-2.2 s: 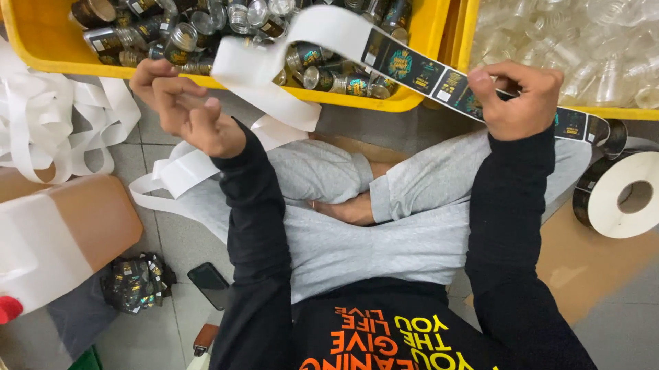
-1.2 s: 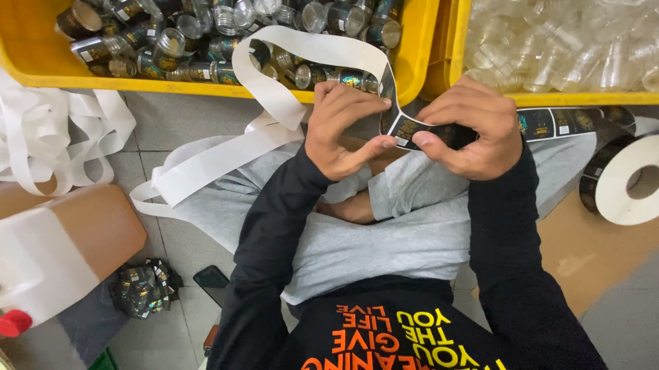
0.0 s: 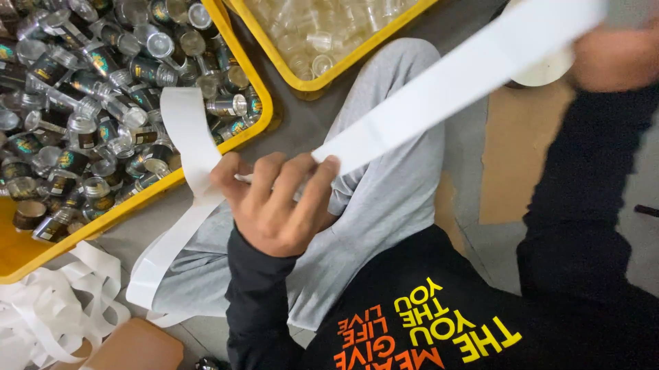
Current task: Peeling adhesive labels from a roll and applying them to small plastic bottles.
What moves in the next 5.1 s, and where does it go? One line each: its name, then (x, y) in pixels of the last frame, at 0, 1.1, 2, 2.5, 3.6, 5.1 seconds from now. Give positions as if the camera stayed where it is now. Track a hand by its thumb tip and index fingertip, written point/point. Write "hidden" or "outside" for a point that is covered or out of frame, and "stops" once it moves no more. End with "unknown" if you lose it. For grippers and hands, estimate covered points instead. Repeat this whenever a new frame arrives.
label strip with white backing: (396, 121) (296, 148) (298, 150) (308, 149) (311, 154) (338, 160)
black adhesive label: hidden hidden (280, 122) (311, 121) (293, 158) (286, 152)
left hand: (321, 162)/(329, 153) (286, 178)/(286, 157) (312, 156)/(288, 137) (317, 160)/(312, 148) (284, 155)/(286, 159) (305, 174)/(284, 133)
right hand: (510, 28)/(508, 7) (349, 152)/(325, 121) (338, 142)/(323, 131) (335, 160)/(327, 144) (356, 144)/(353, 143) (305, 173)/(280, 127)

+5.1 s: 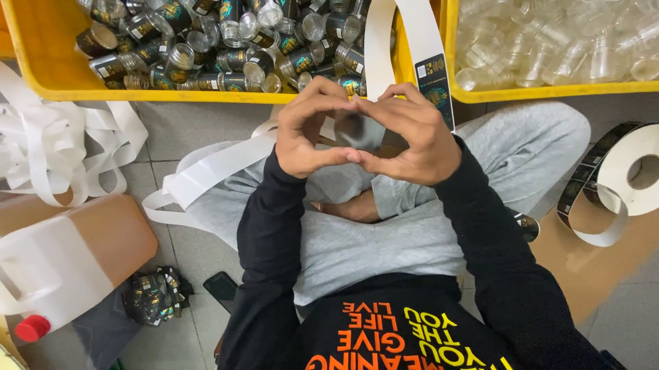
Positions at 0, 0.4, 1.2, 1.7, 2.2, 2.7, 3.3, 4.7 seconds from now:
black adhesive label: (348, 127) (317, 117) (324, 105) (318, 91) (360, 100) (360, 107) (359, 119) (356, 116)
small clear plastic bottle: hidden hidden hidden (520, 6) (383, 72) (386, 93) (383, 103) (382, 104)
left hand: (359, 155)/(355, 108) (314, 133)/(308, 87) (322, 118)/(319, 76) (334, 120)/(310, 62) (372, 131)/(355, 94) (372, 137)/(358, 100) (370, 148)/(360, 111) (369, 135)/(363, 110)
right hand: (356, 155)/(353, 100) (433, 166)/(451, 83) unknown

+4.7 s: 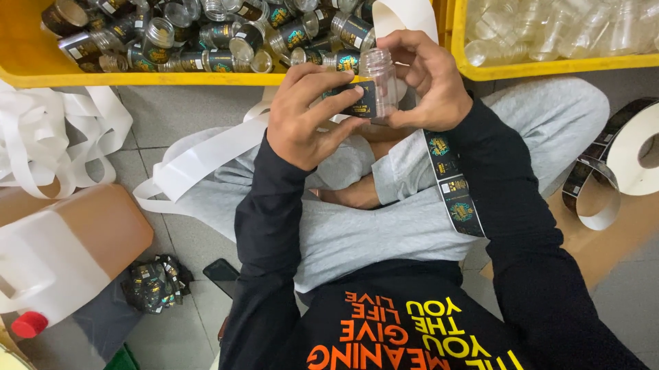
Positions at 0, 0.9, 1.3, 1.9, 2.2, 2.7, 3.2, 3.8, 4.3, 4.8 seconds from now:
black adhesive label: (350, 100) (353, 101) (353, 101) (353, 99) (353, 100) (358, 105) (366, 117) (362, 113) (360, 115) (363, 128)
small clear plastic bottle: (379, 84) (381, 84) (381, 85) (380, 84) (380, 85) (377, 88) (372, 102) (371, 104) (369, 107) (364, 109)
left hand: (364, 120)/(358, 94) (364, 118)/(360, 95) (363, 118)/(359, 96) (365, 116)/(360, 93) (365, 118)/(360, 94) (379, 128)/(359, 88) (372, 108)/(362, 80) (386, 122)/(367, 70) (388, 134)/(368, 75) (388, 120)/(362, 81)
right hand: (386, 119)/(383, 46) (382, 121)/(384, 46) (383, 121)/(384, 46) (384, 121)/(384, 46) (385, 120)/(385, 47) (387, 128)/(381, 51) (386, 131)/(374, 64) (382, 141)/(368, 66) (384, 144)/(367, 75) (381, 140)/(362, 78)

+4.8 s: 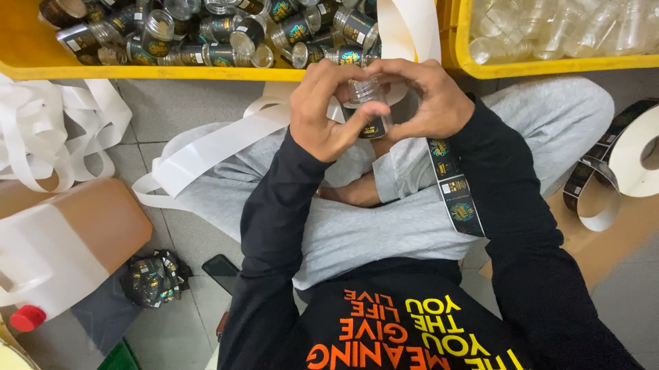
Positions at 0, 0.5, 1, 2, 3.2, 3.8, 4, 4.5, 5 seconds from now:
black adhesive label: (367, 124) (361, 112) (363, 113) (366, 112) (365, 111) (364, 116) (371, 115) (364, 116) (374, 116)
left hand: (393, 117)/(366, 76) (394, 121)/(369, 72) (394, 123)/(369, 69) (390, 133)/(371, 70) (393, 134)/(374, 65) (392, 148)/(372, 74) (386, 122)/(370, 74) (392, 147)/(371, 76) (388, 123)/(376, 75)

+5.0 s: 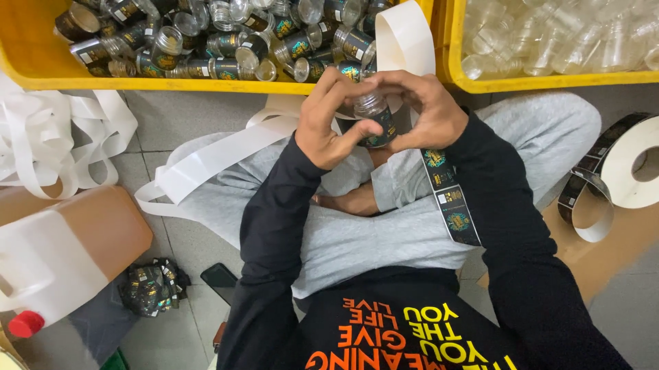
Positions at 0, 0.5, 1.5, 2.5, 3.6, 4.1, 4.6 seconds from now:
left hand: (386, 133)/(375, 88) (391, 147)/(378, 83) (386, 128)/(371, 86) (381, 121)/(374, 75) (389, 143)/(371, 75) (385, 137)/(362, 90) (378, 117)/(358, 90)
right hand: (384, 155)/(366, 85) (383, 159)/(366, 82) (383, 151)/(364, 80) (377, 146)/(366, 74) (379, 139)/(366, 78) (375, 133)/(360, 72) (374, 137)/(354, 77)

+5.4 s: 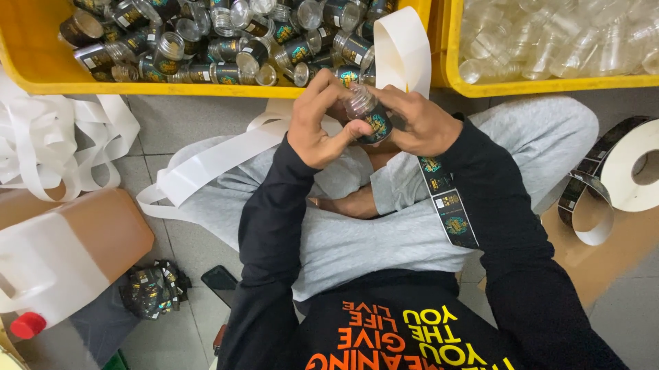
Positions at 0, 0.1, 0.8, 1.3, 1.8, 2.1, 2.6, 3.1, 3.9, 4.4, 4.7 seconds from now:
black adhesive label: (375, 125) (375, 126) (375, 128) (376, 110) (376, 110) (375, 111) (375, 113) (375, 114) (367, 111) (369, 109) (367, 117)
left hand: (376, 128)/(356, 107) (378, 128)/(353, 110) (373, 128)/(359, 109) (374, 129)/(351, 106) (369, 132)/(347, 108) (375, 144)/(349, 110) (370, 143)/(345, 115) (366, 144)/(344, 121) (363, 105)/(336, 111) (386, 129)/(343, 108) (371, 109)/(340, 100)
right hand: (373, 137)/(360, 86) (373, 136)/(359, 88) (372, 146)/(354, 96) (379, 131)/(371, 82) (387, 131)/(364, 83) (387, 130)/(361, 86) (389, 126)/(360, 97) (389, 124)/(359, 104) (373, 123)/(358, 87) (371, 125)/(358, 81) (372, 127)/(358, 87)

